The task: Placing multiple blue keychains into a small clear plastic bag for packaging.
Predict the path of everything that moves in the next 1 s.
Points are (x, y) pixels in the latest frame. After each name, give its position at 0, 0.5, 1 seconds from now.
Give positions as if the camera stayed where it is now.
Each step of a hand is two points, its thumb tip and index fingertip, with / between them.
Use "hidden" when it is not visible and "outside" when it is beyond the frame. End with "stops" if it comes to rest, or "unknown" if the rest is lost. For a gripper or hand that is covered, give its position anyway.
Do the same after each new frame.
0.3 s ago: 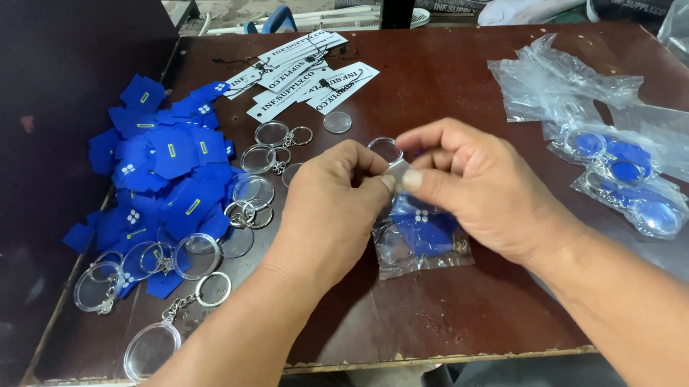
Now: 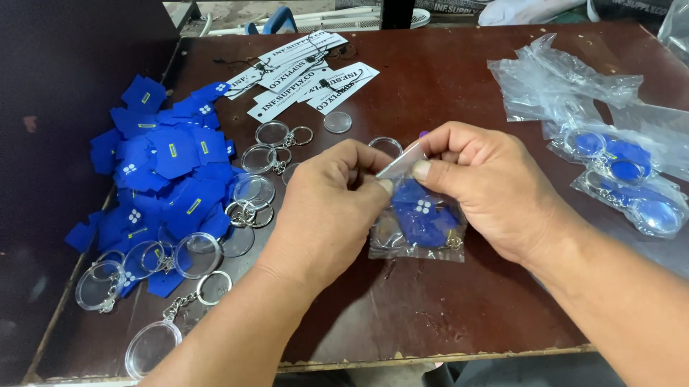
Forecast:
left hand: (385, 185)/(399, 177) (392, 156)/(394, 180) (393, 167)/(390, 172)
right hand: (413, 169)/(404, 162) (410, 175)/(400, 161) (418, 155)/(409, 154)

